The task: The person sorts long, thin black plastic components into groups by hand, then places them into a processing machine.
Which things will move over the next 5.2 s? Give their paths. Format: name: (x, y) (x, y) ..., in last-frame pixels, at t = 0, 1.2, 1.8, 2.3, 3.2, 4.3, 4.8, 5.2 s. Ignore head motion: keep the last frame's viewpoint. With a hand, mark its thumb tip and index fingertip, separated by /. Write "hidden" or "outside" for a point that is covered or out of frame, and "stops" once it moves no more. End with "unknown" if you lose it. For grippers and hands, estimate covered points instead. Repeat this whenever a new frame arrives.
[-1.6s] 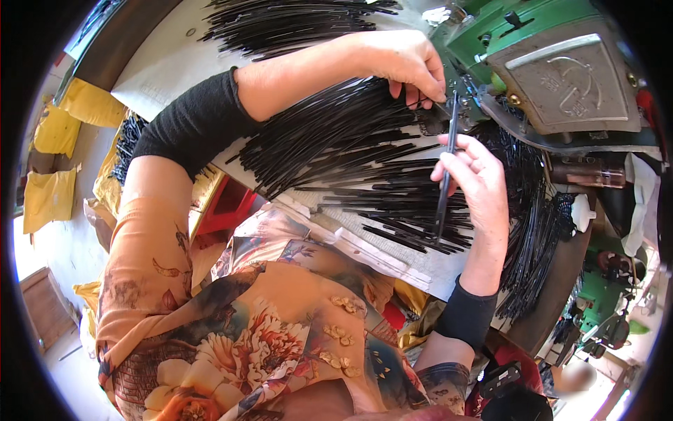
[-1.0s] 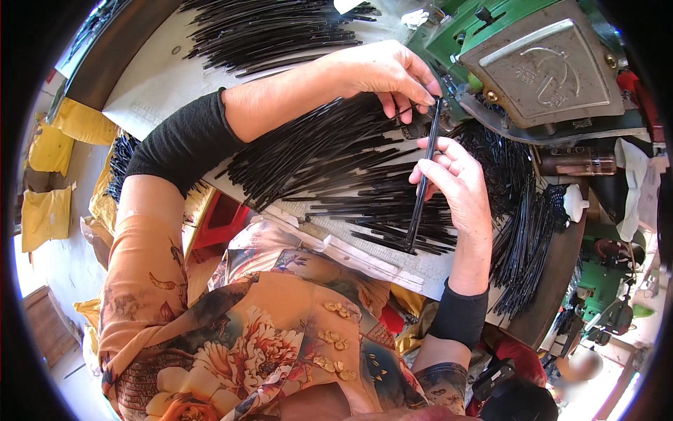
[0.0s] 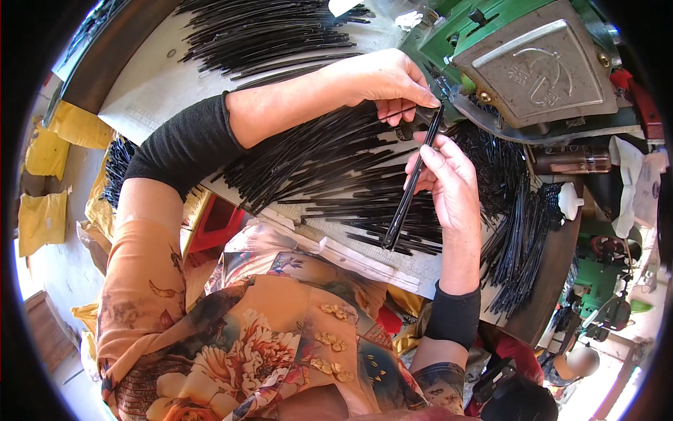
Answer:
black folding rib assembly: (414, 177) (421, 177) (421, 175) (423, 173) (418, 176) (437, 182) (527, 208) hidden
thin black rod: (385, 119) (374, 164) (375, 164) (377, 165) (376, 164) (444, 203) hidden hidden
left hand: (439, 105)/(426, 108) (442, 109)/(434, 115) (442, 108)/(435, 114) (443, 108)/(431, 119) (441, 110)/(429, 118) (459, 136)/(431, 135) (414, 147)/(409, 136) (400, 150)/(392, 142)
right hand: (425, 151)/(415, 139) (437, 138)/(434, 132) (436, 136)/(431, 132) (439, 133)/(430, 126) (435, 131)/(426, 127) (462, 142)/(421, 144) (528, 196)/(520, 185) (495, 193)/(503, 179)

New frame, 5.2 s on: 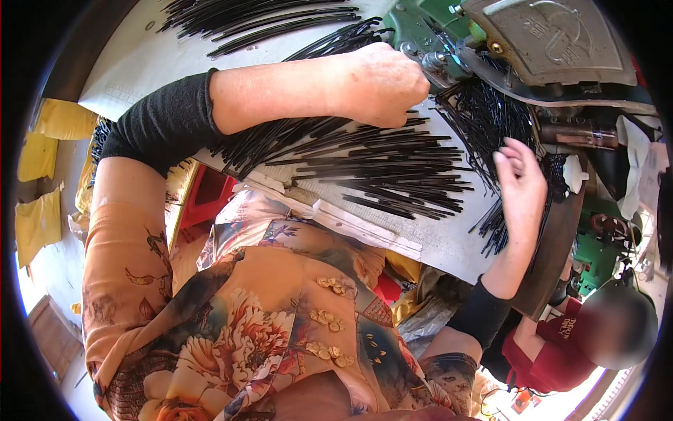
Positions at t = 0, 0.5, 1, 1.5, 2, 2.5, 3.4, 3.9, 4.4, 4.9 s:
black folding rib assembly: hidden (451, 119) (482, 101) (443, 84) (445, 83) (446, 78) (450, 84) (443, 124) (441, 124) (432, 121)
left hand: (398, 106)/(390, 98) (416, 106)/(413, 101) (428, 91)/(426, 84) (436, 65)/(432, 63) (435, 61)/(433, 59) (436, 58)/(433, 54) (440, 62)/(427, 69) (387, 35)/(380, 35) (332, 20)/(333, 12) (338, 10)/(328, 8)
right hand: (501, 157)/(508, 142) (465, 134)/(468, 134) (483, 101)/(487, 96) (443, 104)/(438, 91) (449, 104)/(440, 89) (450, 97)/(441, 81) (471, 95)/(461, 76) (491, 95)/(475, 87) (488, 95)/(471, 87) (482, 94)/(465, 88)

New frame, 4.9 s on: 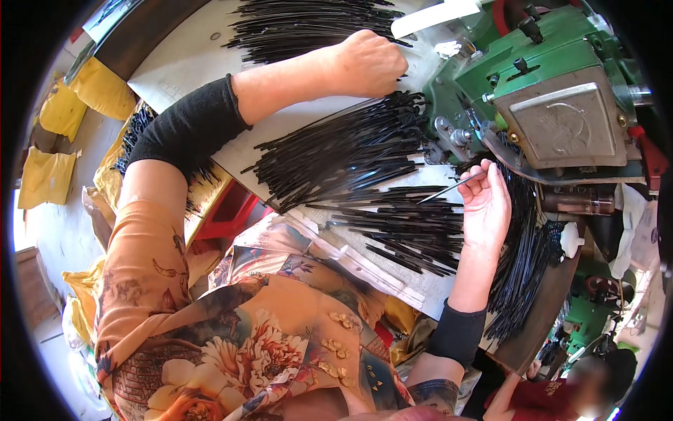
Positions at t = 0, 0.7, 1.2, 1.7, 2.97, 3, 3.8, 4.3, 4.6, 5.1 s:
black folding rib assembly: (450, 188) (439, 204) (442, 205) (444, 207) (448, 162) (448, 162) (478, 141) stops
long black channel rib: hidden (386, 114) (397, 126) (400, 128) (401, 147) (401, 147) hidden hidden hidden hidden
left hand: (387, 74)/(379, 70) (435, 112)/(427, 107) (451, 130)/(441, 136) (458, 129)/(446, 138) (450, 159)/(442, 156) (446, 162)/(439, 158) (455, 117)/(443, 122) (458, 121)/(445, 125) (454, 118)/(441, 122) (452, 119)/(439, 123)
right hand: (496, 169)/(483, 162) (449, 166)/(434, 161) (453, 162)/(439, 157) (457, 162)/(443, 157) (443, 175)/(434, 173) (446, 172)/(439, 170) (505, 169)/(495, 159) stops

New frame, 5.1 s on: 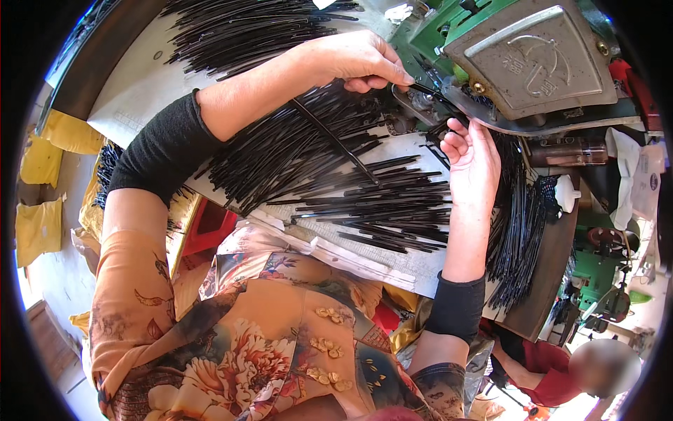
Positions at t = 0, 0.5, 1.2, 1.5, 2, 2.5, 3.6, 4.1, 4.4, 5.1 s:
black folding rib assembly: (444, 101) (452, 106) (444, 136) (418, 172) (409, 173) (418, 168) (420, 174) (413, 171) (414, 169) (408, 169)
thin black rod: hidden hidden hidden (324, 159) (326, 163) (329, 157) (344, 135) (363, 155) stops
left hand: (410, 83)/(399, 90) (416, 83)/(405, 89) (367, 106)/(365, 90) (400, 90)/(397, 87) (414, 97)/(419, 94) (429, 95)/(431, 90) (435, 93)/(425, 97) (438, 102)/(424, 112) (439, 100)/(424, 113) (434, 98)/(421, 112)
right hand: (478, 124)/(466, 115) (485, 125)/(481, 113) (441, 146)/(436, 136) (419, 158)/(410, 141) (412, 158)/(403, 141) (427, 144)/(414, 134) (431, 136)/(425, 130) (430, 128)/(423, 124) (429, 124)/(422, 119) (427, 124)/(416, 120)

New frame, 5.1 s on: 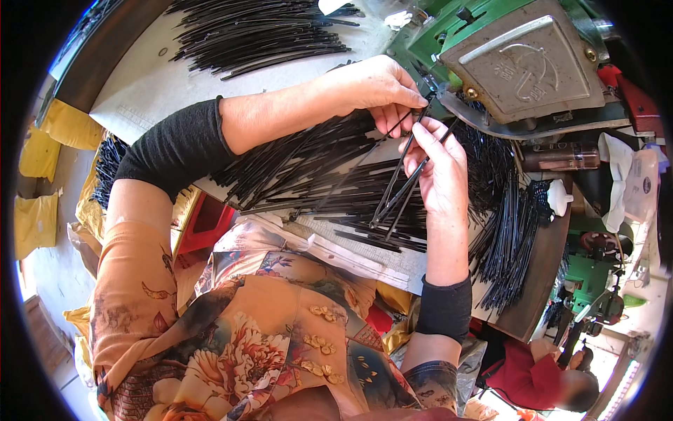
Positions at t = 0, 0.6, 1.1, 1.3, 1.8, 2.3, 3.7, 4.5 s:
black folding rib assembly: (403, 171) (417, 176) (498, 211) hidden hidden hidden hidden hidden
left hand: (430, 102)/(417, 116) (431, 103)/(417, 115) (383, 137)/(371, 133) (378, 134)/(380, 124) (384, 136)/(375, 127) (403, 129)/(399, 124) (399, 139)/(403, 133) (400, 126)/(398, 123)
right hand: (422, 127)/(412, 123) (429, 131)/(419, 126) (500, 175)/(493, 168) (529, 196)/(538, 188) (463, 178)/(465, 174) (461, 176)/(464, 169) (486, 168)/(487, 156) (466, 181)/(467, 175)

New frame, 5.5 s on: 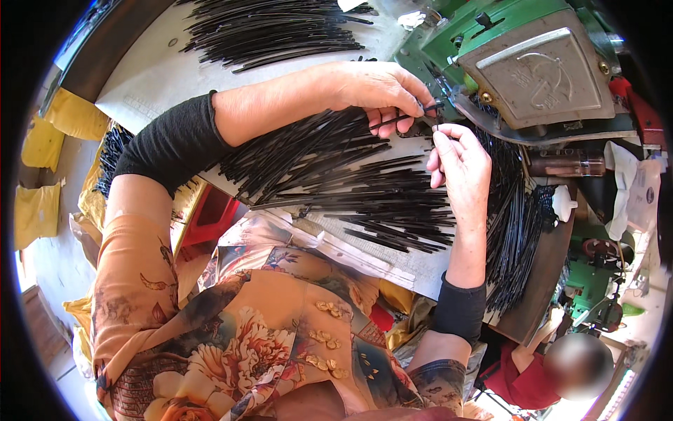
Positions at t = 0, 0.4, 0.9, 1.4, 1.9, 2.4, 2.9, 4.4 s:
black folding rib assembly: (436, 121) (443, 116) (439, 117) (450, 134) (477, 167) (474, 168) (470, 168) (434, 182)
left hand: (421, 116)/(428, 118) (431, 105)/(427, 112) (429, 105)/(421, 113) (447, 135)/(428, 145) (389, 185)/(382, 172) (385, 183)/(379, 174) (383, 178)/(379, 172) (416, 122)/(412, 120)

